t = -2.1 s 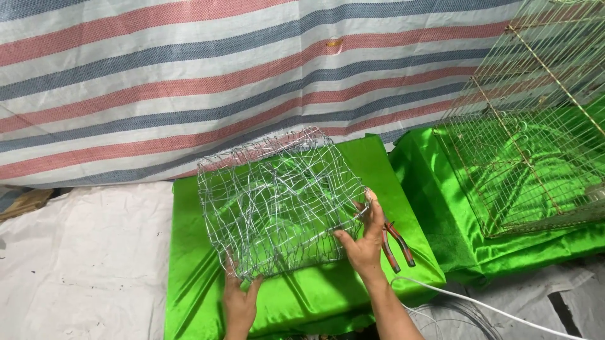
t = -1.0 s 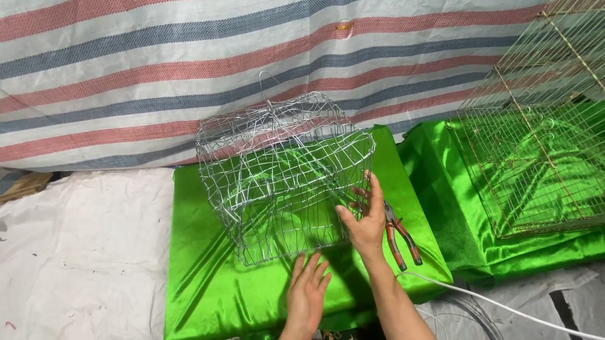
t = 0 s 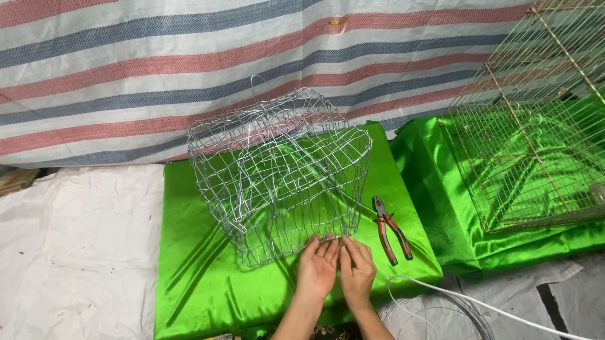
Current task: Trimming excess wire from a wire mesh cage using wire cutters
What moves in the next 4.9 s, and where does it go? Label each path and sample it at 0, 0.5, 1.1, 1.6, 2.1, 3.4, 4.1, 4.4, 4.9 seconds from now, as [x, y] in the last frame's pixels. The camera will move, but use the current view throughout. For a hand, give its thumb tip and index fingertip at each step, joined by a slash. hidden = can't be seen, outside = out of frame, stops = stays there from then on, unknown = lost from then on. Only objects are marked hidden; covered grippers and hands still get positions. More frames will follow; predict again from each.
left hand: [318, 239]/[321, 236] [326, 239]/[331, 234] [328, 238]/[336, 233] [322, 236]/[328, 231] [306, 249]/[314, 242] [299, 248]/[309, 243] [299, 247]/[314, 243] [302, 249]/[310, 245] [301, 248]/[310, 246]
right hand: [343, 250]/[344, 238] [347, 249]/[347, 234] [350, 249]/[348, 236] [373, 240]/[374, 233] [350, 233]/[337, 233] [323, 245]/[320, 243] [333, 244]/[329, 238] [331, 242]/[326, 239] [331, 241]/[320, 239]

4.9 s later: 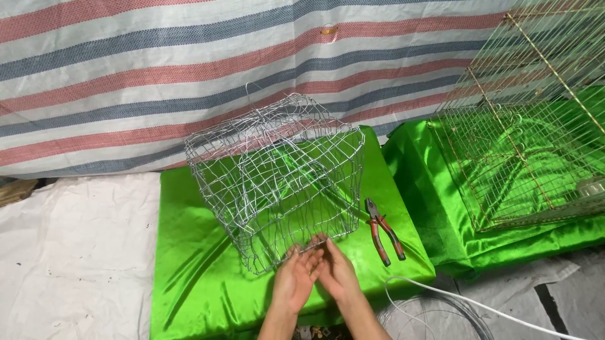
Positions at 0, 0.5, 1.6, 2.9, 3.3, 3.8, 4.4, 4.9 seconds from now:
left hand: [296, 249]/[305, 247] [295, 250]/[305, 246] [294, 252]/[301, 246] [246, 262]/[240, 251] [249, 265]/[246, 251] [298, 268]/[303, 255] [311, 246]/[313, 244] [308, 245]/[309, 243]
right hand: [326, 241]/[316, 240] [321, 243]/[313, 239] [320, 243]/[310, 237] [323, 241]/[317, 235] [316, 242]/[314, 237] [320, 243]/[315, 239] [320, 246]/[313, 244] [376, 236]/[387, 229]

